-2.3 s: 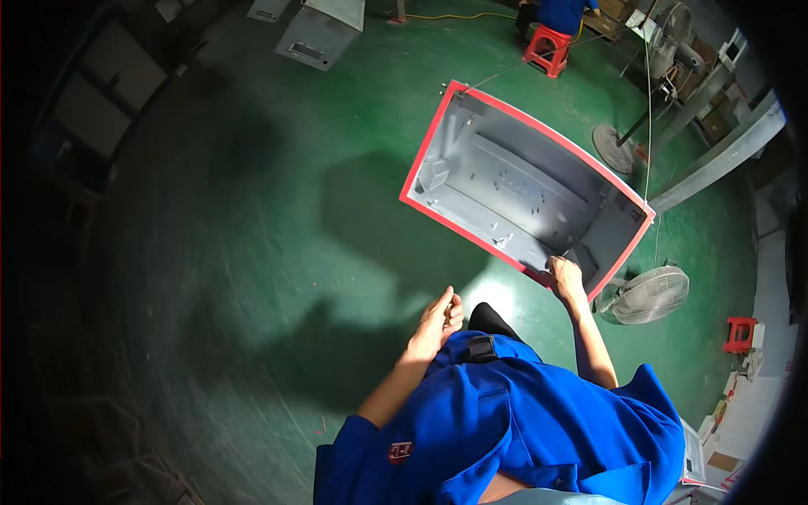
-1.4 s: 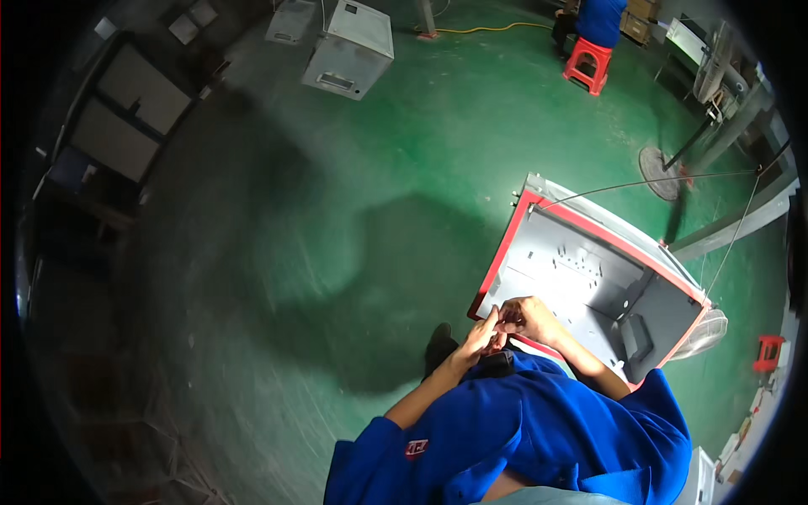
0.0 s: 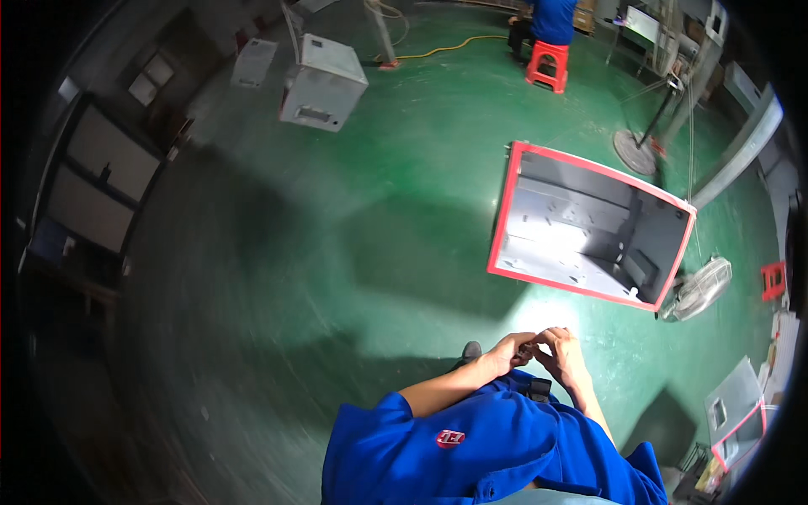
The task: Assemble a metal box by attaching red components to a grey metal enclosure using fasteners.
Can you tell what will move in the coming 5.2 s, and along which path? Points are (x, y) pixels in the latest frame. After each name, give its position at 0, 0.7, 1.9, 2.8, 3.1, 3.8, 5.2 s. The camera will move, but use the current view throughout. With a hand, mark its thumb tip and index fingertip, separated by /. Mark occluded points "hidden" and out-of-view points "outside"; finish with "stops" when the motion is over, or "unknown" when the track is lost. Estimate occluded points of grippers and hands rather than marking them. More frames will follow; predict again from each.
handful of small beige plugs: (525, 350) (572, 402) (660, 413) (703, 418) (706, 430) (703, 459) hidden
left hand: (532, 336)/(534, 343) (584, 395)/(581, 402) (669, 406)/(666, 414) (712, 413)/(706, 421) (713, 424)/(707, 430) (708, 456)/(704, 462) unknown
right hand: (534, 352)/(538, 345) (577, 402)/(584, 401) (677, 426)/(675, 427) (715, 416)/(712, 421) (718, 432)/(716, 434) (706, 467)/(706, 466) unknown

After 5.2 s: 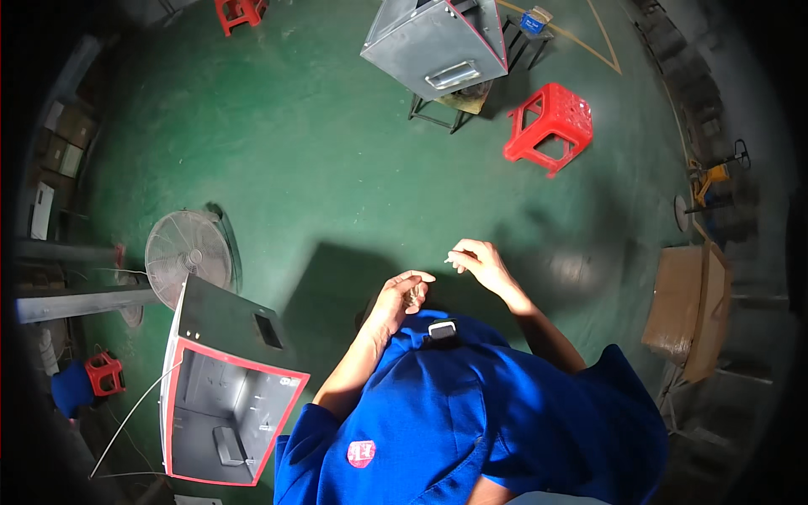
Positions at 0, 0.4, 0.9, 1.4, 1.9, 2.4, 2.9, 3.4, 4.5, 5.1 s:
grey metal box with red rim: (436, 44) (436, 44) (436, 44) (436, 44) (443, 36) (439, 43) (426, 51) (432, 40) (412, 67) (412, 67)
handful of small beige plugs: (414, 295) (430, 220) (442, 141) (480, 99) (485, 82) (479, 84) (473, 91) (495, 76) (531, 8) outside
left hand: (416, 278)/(429, 281) (433, 199)/(444, 210) (451, 124)/(452, 139) (483, 86)/(486, 99) (475, 69)/(484, 79) (468, 73)/(478, 83) (452, 72)/(462, 83) (472, 61)/(483, 68) (520, 2)/(527, 2) outside
right hand: (451, 256)/(453, 261) (455, 189)/(454, 192) (458, 126)/(460, 127) (499, 92)/(500, 92) (521, 75)/(523, 75) (521, 68)/(523, 69) (524, 77)/(525, 78) (524, 65)/(525, 67) (539, 7)/(540, 9) outside

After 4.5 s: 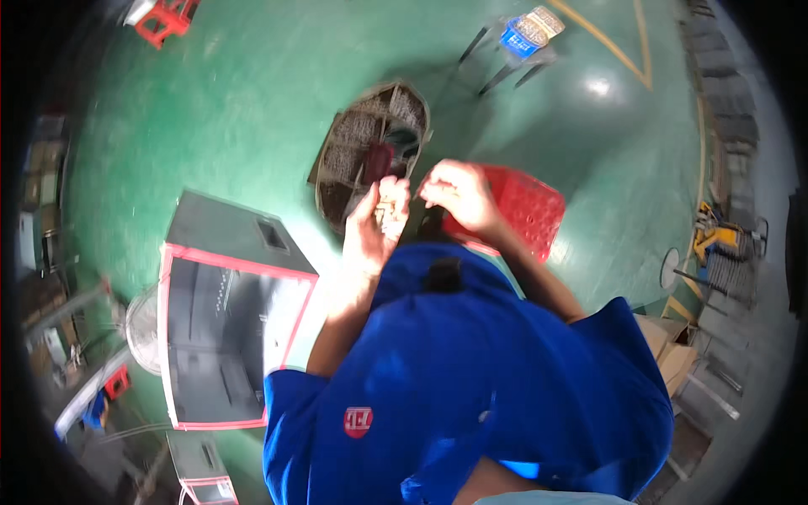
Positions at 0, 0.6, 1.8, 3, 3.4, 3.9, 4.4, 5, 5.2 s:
handful of small beige plugs: (389, 217) (419, 146) (324, 191) hidden (243, 257) (235, 256) (258, 272) (299, 260) (302, 283)
left hand: (369, 190)/(389, 185) (389, 121)/(421, 95) (291, 191)/(294, 162) unknown
right hand: (426, 190)/(429, 190) (446, 134)/(439, 126) (319, 180)/(314, 176) (177, 244)/(176, 240) (168, 242)/(166, 240) (161, 251)/(171, 246) (247, 272)/(243, 268) (275, 270)/(270, 265) (225, 264)/(223, 262)

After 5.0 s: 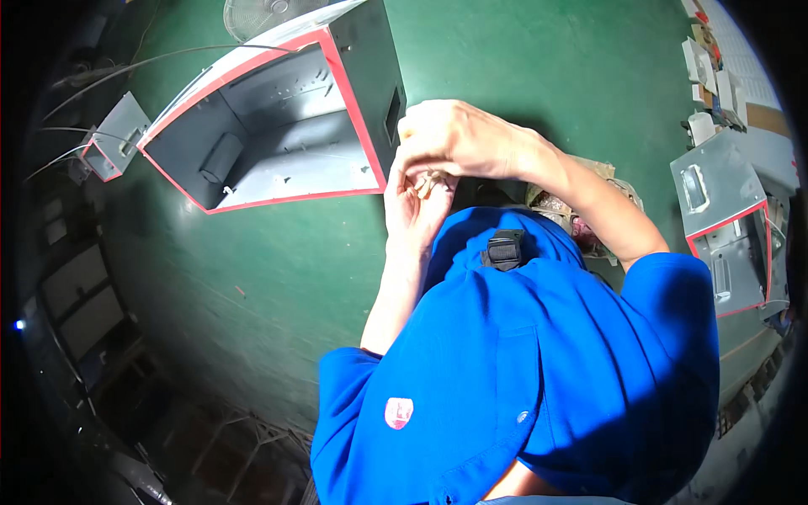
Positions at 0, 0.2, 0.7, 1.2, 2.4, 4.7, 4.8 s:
grey metal box with red rim: (278, 114) (280, 115) (279, 120) (290, 133) (387, 151) stops
grey metal box with red rim: (722, 221) (722, 221) (722, 221) (722, 221) (722, 221) (714, 235) (716, 239)
handful of small beige plugs: (427, 182) (398, 195) (370, 186) (421, 195) hidden (654, 255) (654, 256)
left hand: (393, 156)/(413, 140) (371, 165)/(381, 146) (344, 158)/(357, 134) (404, 167)/(423, 150) (586, 183)/(612, 194) (651, 225)/(666, 241) (651, 227)/(665, 243)
right hand: (414, 169)/(416, 159) (386, 88)/(386, 83) (380, 62)/(383, 55) (387, 77)/(398, 81) (601, 228)/(609, 225) (730, 247)/(732, 244) (732, 251)/(735, 253)

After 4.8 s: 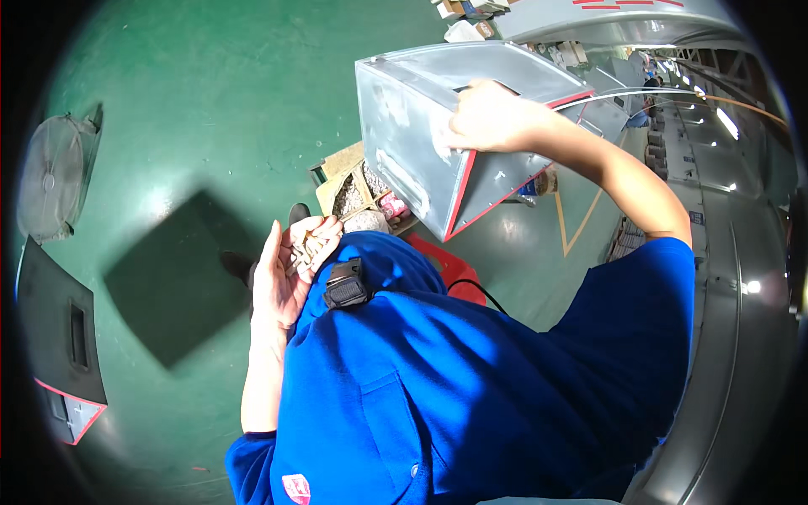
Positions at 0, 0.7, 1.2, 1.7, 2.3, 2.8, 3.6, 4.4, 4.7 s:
grey metal box with red rim: (461, 133) (437, 145) (432, 146) (435, 147) (448, 134) (439, 150) (419, 143) stops
handful of small beige plugs: (307, 251) (334, 249) (405, 198) (383, 161) (375, 177) (399, 286) (505, 265) (525, 241) (524, 236)
left hand: (275, 224)/(316, 221) (351, 216)/(365, 218) (423, 168)/(428, 178) (417, 155)/(408, 159) (403, 179)/(394, 176) (415, 267)/(418, 277) (519, 252)/(505, 268) (529, 217)/(529, 237) (529, 216)/(530, 230)
right hand: (458, 137)/(470, 135) (445, 219)/(464, 206) (426, 214)/(440, 205) (420, 202)/(431, 199) (407, 202)/(420, 195) (438, 275)/(445, 257) (517, 258)/(513, 253) (542, 233)/(539, 234) (540, 238)/(543, 232)

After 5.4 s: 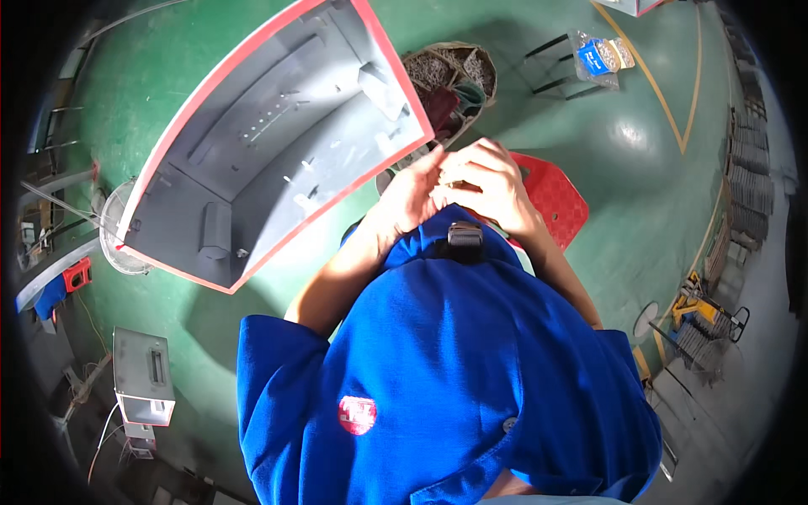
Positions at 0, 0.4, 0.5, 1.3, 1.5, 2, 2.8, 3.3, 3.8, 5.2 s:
grey metal box with red rim: (278, 145) (278, 145) (278, 145) (278, 145) (278, 145) (278, 145) (263, 151) (260, 165) (250, 163) (250, 163)
handful of small beige plugs: (439, 187) (468, 152) (472, 152) (365, 169) (324, 179) (287, 211) (277, 229) (377, 187) (559, 125) (526, 32)
left hand: (432, 146)/(464, 156) (429, 119)/(488, 116) (423, 119)/(487, 114) (331, 136)/(378, 105) (290, 157)/(336, 120) (271, 187)/(297, 158) (278, 201)/(297, 207) (377, 152)/(400, 166) (545, 88)/(581, 101) (518, 15)/(534, 16)
right hand: (450, 193)/(453, 183) (508, 144)/(514, 125) (511, 134)/(511, 121) (406, 162)/(400, 149) (350, 206)/(340, 195) (294, 231)/(289, 219) (319, 98)/(320, 94) (403, 144)/(404, 137) (589, 120)/(594, 110) outside

